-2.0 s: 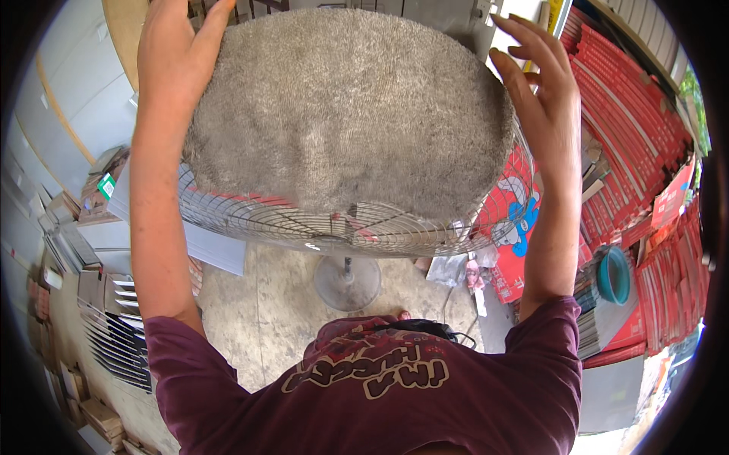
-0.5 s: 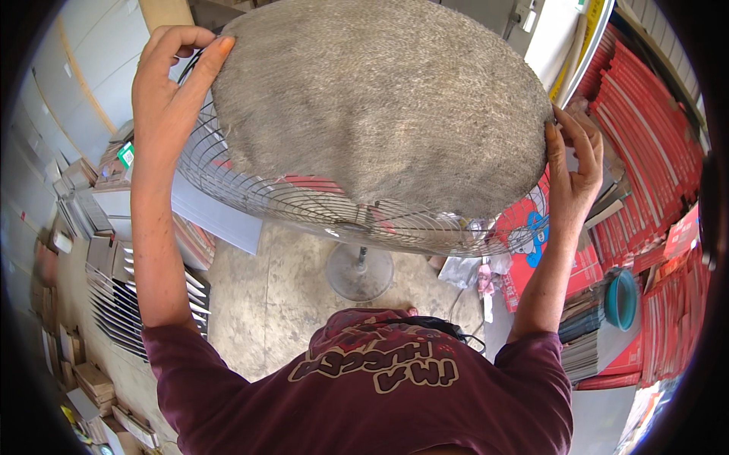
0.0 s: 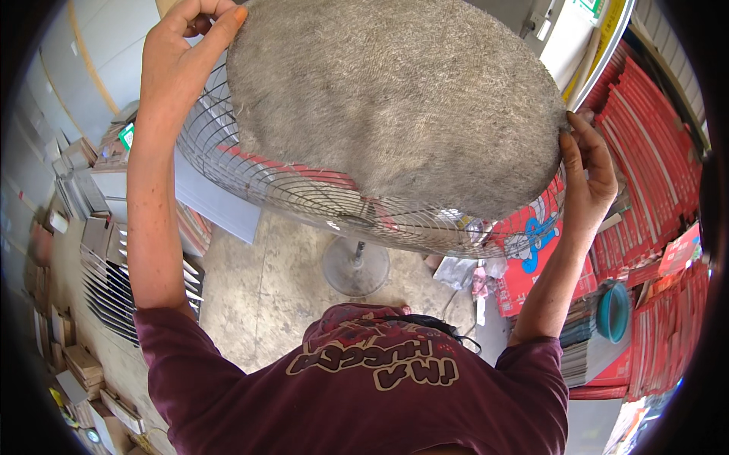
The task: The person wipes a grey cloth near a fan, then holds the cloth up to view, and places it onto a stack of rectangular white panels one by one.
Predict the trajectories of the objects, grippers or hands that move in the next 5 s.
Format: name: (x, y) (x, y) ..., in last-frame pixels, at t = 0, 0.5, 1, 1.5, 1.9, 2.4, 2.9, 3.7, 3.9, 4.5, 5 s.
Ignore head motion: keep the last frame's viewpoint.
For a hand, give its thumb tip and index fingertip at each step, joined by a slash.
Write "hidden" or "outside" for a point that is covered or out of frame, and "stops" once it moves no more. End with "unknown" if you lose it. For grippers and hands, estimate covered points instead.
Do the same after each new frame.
grey cloth: (393, 102) (362, 101) (354, 107) (361, 99) (357, 96) (248, 282) (298, 296) (319, 323) (303, 322) (312, 358) (298, 373)
left hand: (239, 16)/(229, 22) (193, 38)/(187, 41) (181, 77)/(181, 76) (198, 26)/(201, 34) (176, 3)/(191, 1) (116, 160)/(124, 143) (190, 255)/(197, 252) (219, 336)/(213, 322) (221, 360)/(206, 345) (248, 426)/(238, 419) (245, 435)/(232, 427)
right hand: (565, 136)/(574, 116) (551, 98)/(559, 79) (542, 106)/(558, 84) (492, 183)/(510, 169) (518, 199)/(537, 192) (416, 254)/(428, 239) (376, 259)/(379, 251) (371, 251)/(371, 242) (372, 255)/(368, 241) (367, 272)/(359, 266) (342, 285)/(333, 276)

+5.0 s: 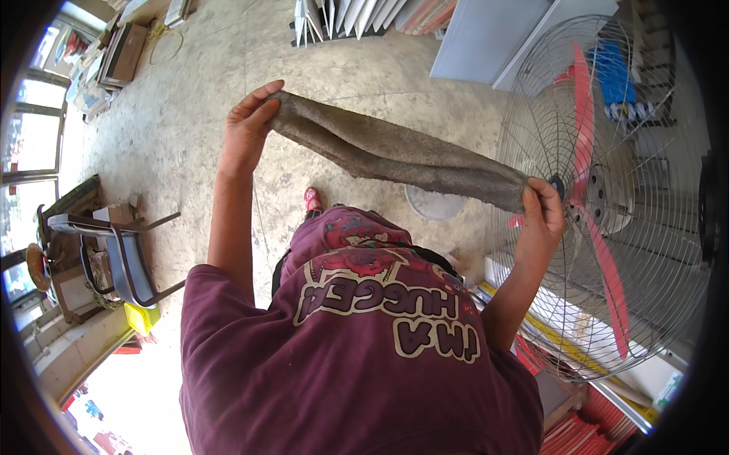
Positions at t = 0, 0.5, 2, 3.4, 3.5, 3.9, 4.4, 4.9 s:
grey cloth: (393, 152) (340, 129) (279, 112) (378, 7) (377, 1) outside outside outside
left hand: (270, 102)/(276, 84) (222, 110)/(226, 98) (284, 121)/(299, 80) (324, 19)/(334, 10) (321, 17)/(332, 7) outside outside outside
right hand: (528, 190)/(532, 180) (487, 153)/(489, 142) (305, 124)/(299, 111) outside outside outside outside outside

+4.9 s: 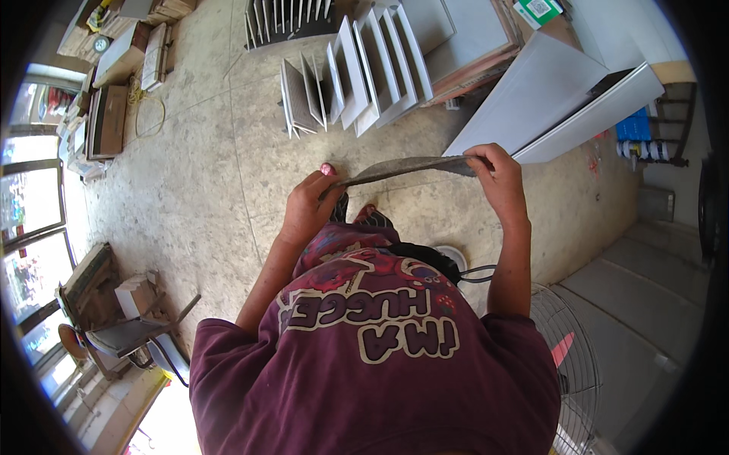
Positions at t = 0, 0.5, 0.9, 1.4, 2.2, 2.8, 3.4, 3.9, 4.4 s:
grey cloth: (408, 166) (401, 116) (376, 40) outside (395, 95) (405, 104) (395, 29) outside (394, 52)
left hand: (339, 188)/(339, 182) (338, 126)/(337, 121) (324, 29)/(324, 26) (335, 10)/(333, 7) (369, 140)/(369, 142) (362, 101)/(363, 101) (341, 8)/(339, 8) outside (364, 97)/(364, 97)
right hand: (472, 159)/(473, 153) (467, 104)/(468, 99) (444, 23)/(444, 22) outside (449, 128)/(447, 126) (455, 85)/(454, 86) outside outside (441, 79)/(442, 78)

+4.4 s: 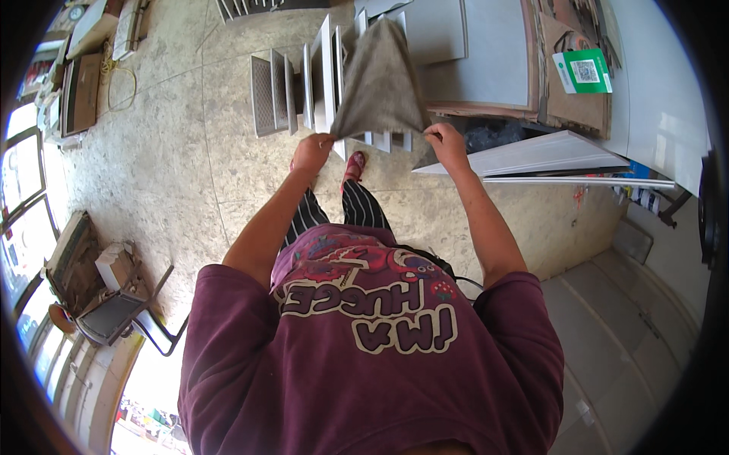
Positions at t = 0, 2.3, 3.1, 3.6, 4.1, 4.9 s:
grey cloth: (379, 86) (372, 111) (278, 139) (261, 67) (286, 140) (260, 64)
left hand: (332, 140)/(333, 137) (330, 155)/(332, 152) (208, 127)/(212, 118) (214, 83)/(216, 78) (247, 162)/(247, 158) (210, 73)/(211, 68)
right hand: (428, 136)/(430, 133) (426, 159)/(427, 154) (345, 127)/(343, 123) (313, 75)/(317, 72) (322, 155)/(324, 152) (308, 49)/(311, 44)

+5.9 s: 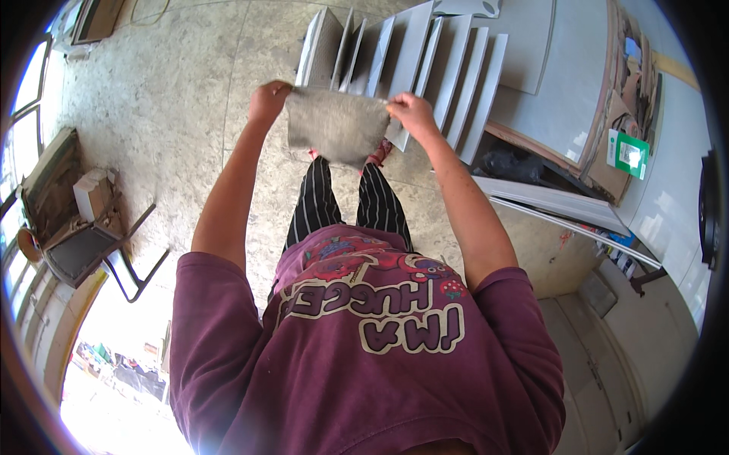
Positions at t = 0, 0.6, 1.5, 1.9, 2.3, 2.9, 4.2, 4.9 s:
grey cloth: (337, 124) (355, 31) (354, 141) (448, 92) (396, 80) (314, 55) (519, 132) (296, 25)
left hand: (288, 88)/(288, 86) (297, 45)/(299, 42) (307, 129)/(307, 125) (392, 72)/(393, 64) (345, 54)/(351, 45) (356, 42)/(359, 36) (537, 121)/(544, 118) outside
right hand: (388, 107)/(389, 104) (406, 68)/(409, 66) (402, 136)/(404, 133) (495, 107)/(494, 103) (427, 115)/(426, 111) (361, 102)/(362, 101) (453, 152)/(453, 144) (340, 57)/(339, 59)

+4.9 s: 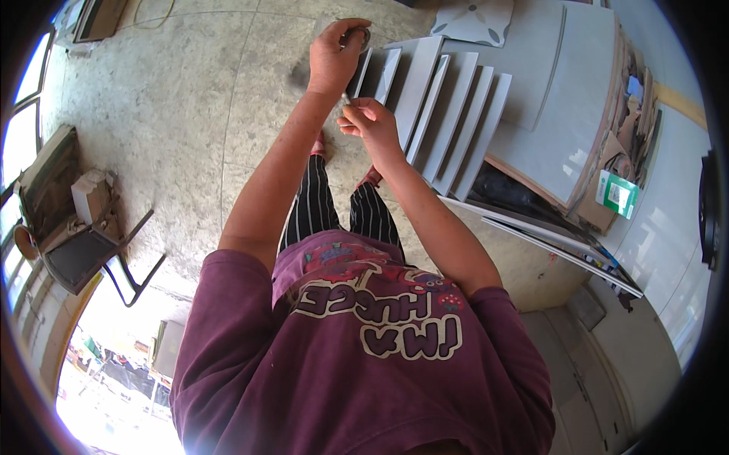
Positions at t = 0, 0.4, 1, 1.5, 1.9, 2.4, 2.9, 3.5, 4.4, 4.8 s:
grey cloth: (305, 71) (342, 59) (464, 148) (469, 195) (475, 208) (458, 177) (363, 99) (333, 79) (436, 101) (468, 132)
left hand: (359, 33)/(366, 23) (394, 48)/(398, 43) (508, 191)/(516, 186) (494, 239)/(506, 220) (467, 232)/(473, 216) (396, 210)/(393, 195) (333, 160)/(323, 152) (324, 129)/(325, 122) (450, 156)/(450, 152) (480, 196)/(479, 194)
right hand: (348, 107)/(346, 108) (381, 103)/(380, 103) (493, 203)/(490, 196) (497, 221)/(496, 212) (501, 223)/(494, 217) (516, 168)/(512, 175) (404, 64)/(399, 60) (376, 49)/(375, 54) (503, 89)/(507, 89) (536, 145)/(538, 147)

